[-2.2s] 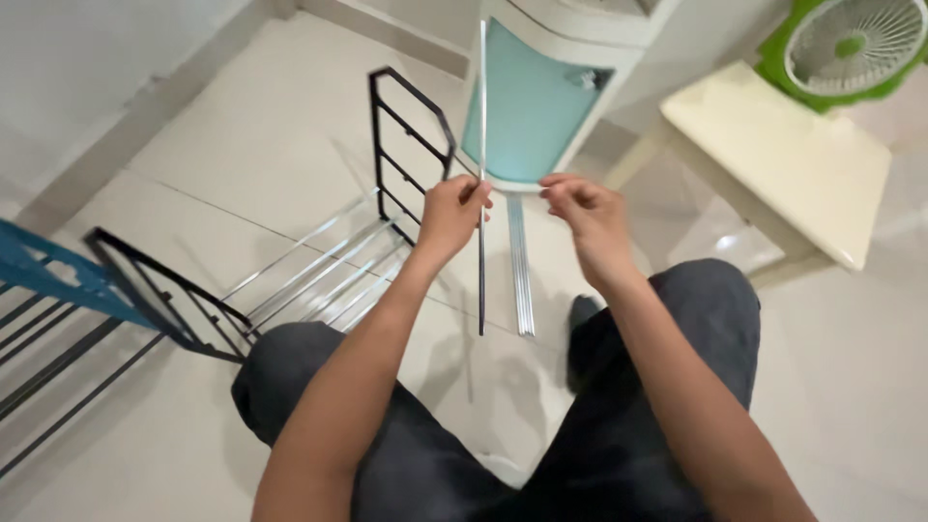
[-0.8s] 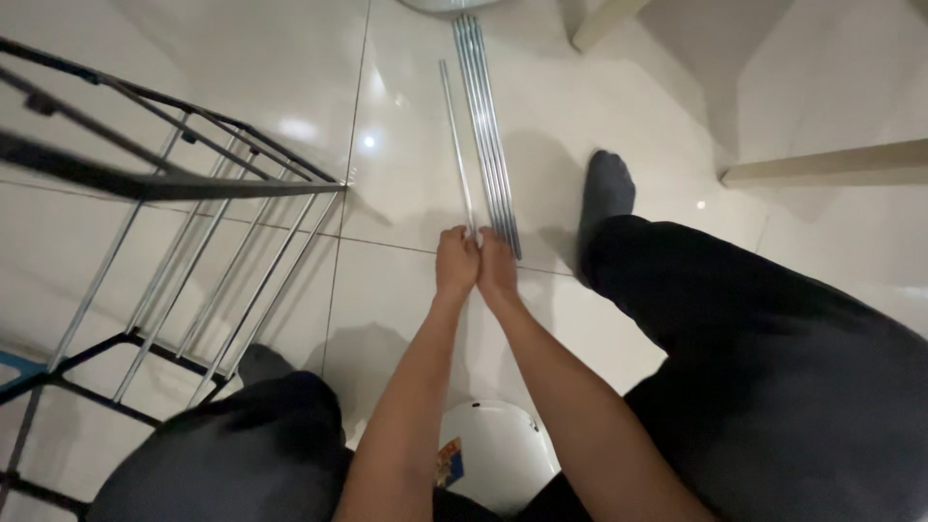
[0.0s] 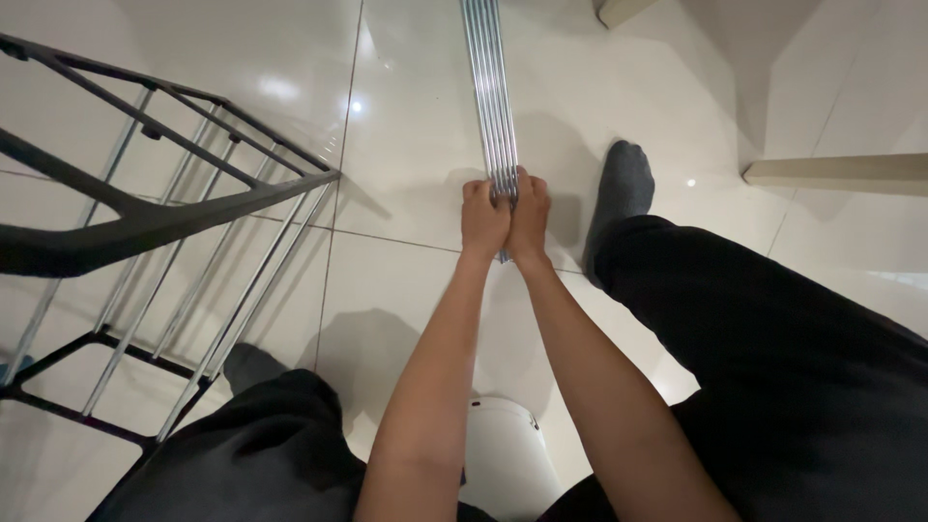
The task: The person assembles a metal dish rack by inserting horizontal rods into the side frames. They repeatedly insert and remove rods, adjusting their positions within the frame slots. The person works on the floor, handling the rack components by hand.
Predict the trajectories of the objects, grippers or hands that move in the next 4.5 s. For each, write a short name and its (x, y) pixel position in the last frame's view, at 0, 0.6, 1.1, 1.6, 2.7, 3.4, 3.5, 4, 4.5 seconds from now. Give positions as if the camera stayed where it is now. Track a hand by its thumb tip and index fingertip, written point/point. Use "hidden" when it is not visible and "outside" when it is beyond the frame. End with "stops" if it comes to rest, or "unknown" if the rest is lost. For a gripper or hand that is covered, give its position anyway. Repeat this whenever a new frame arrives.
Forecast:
black-framed rack with chrome rods: (167, 246) (167, 246) (167, 246) (167, 246) (79, 256) outside outside outside outside
left hand: (501, 195)/(494, 183) (490, 192)/(478, 175) (409, 273)/(403, 255) (203, 446)/(168, 444) outside outside outside outside outside
right hand: (507, 195)/(520, 167) (517, 197)/(538, 162) (490, 270)/(507, 223) (391, 386)/(391, 335) (221, 396)/(226, 367) outside outside outside outside

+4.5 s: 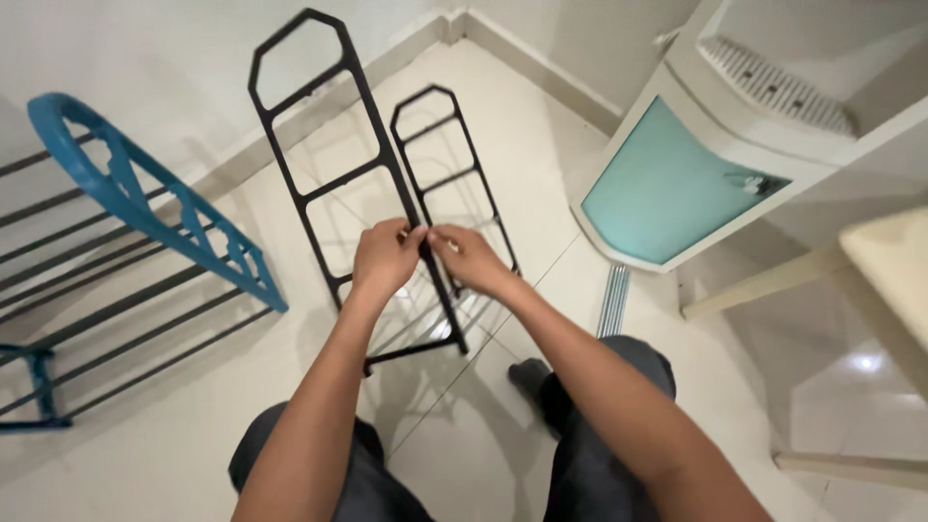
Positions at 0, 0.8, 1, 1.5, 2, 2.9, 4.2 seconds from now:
black-framed rack with chrome rods: (399, 210) (400, 229) (401, 231) (420, 239) (421, 223) (427, 226) (399, 253)
left hand: (422, 226)/(410, 241) (413, 224)/(410, 235) (410, 218)/(406, 235) (402, 217)/(401, 234) (403, 214)/(407, 231) (403, 216)/(409, 236) (400, 228)/(383, 242)
right hand: (430, 239)/(424, 234) (419, 242)/(412, 253) (415, 245)/(410, 254) (411, 244)/(415, 263) (416, 241)/(410, 254) (417, 234)/(431, 264) (483, 290)/(483, 262)

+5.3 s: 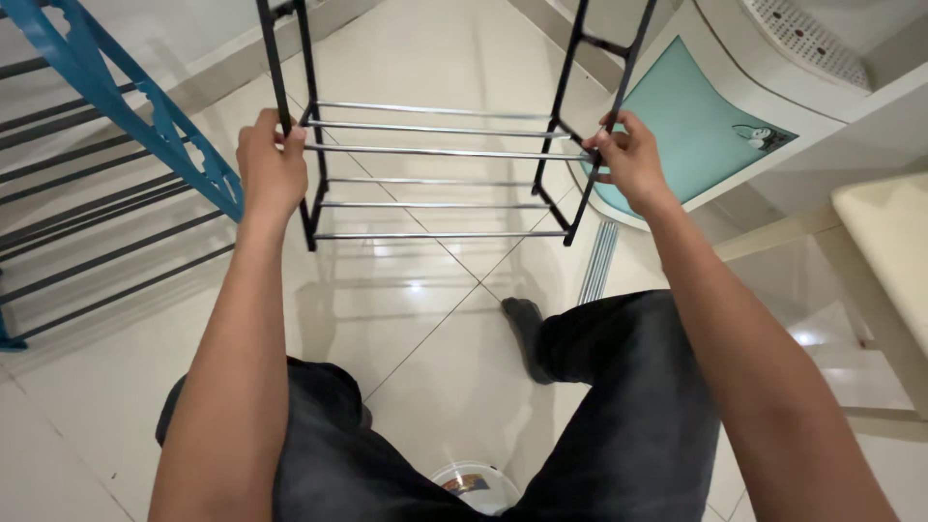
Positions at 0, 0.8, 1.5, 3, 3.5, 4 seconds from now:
black-framed rack with chrome rods: (442, 130) (458, 137) (432, 142) (412, 155) (407, 153) (404, 155)
left hand: (298, 131)/(289, 122) (360, 174)/(324, 142) (510, 199)/(506, 168) (495, 173)/(486, 169) (482, 179)/(486, 174) (491, 168)/(484, 166)
right hand: (603, 134)/(602, 129) (582, 135)/(580, 122) (523, 148)/(525, 125) (495, 163)/(498, 153) (489, 167)/(493, 160) (489, 163)/(491, 151)

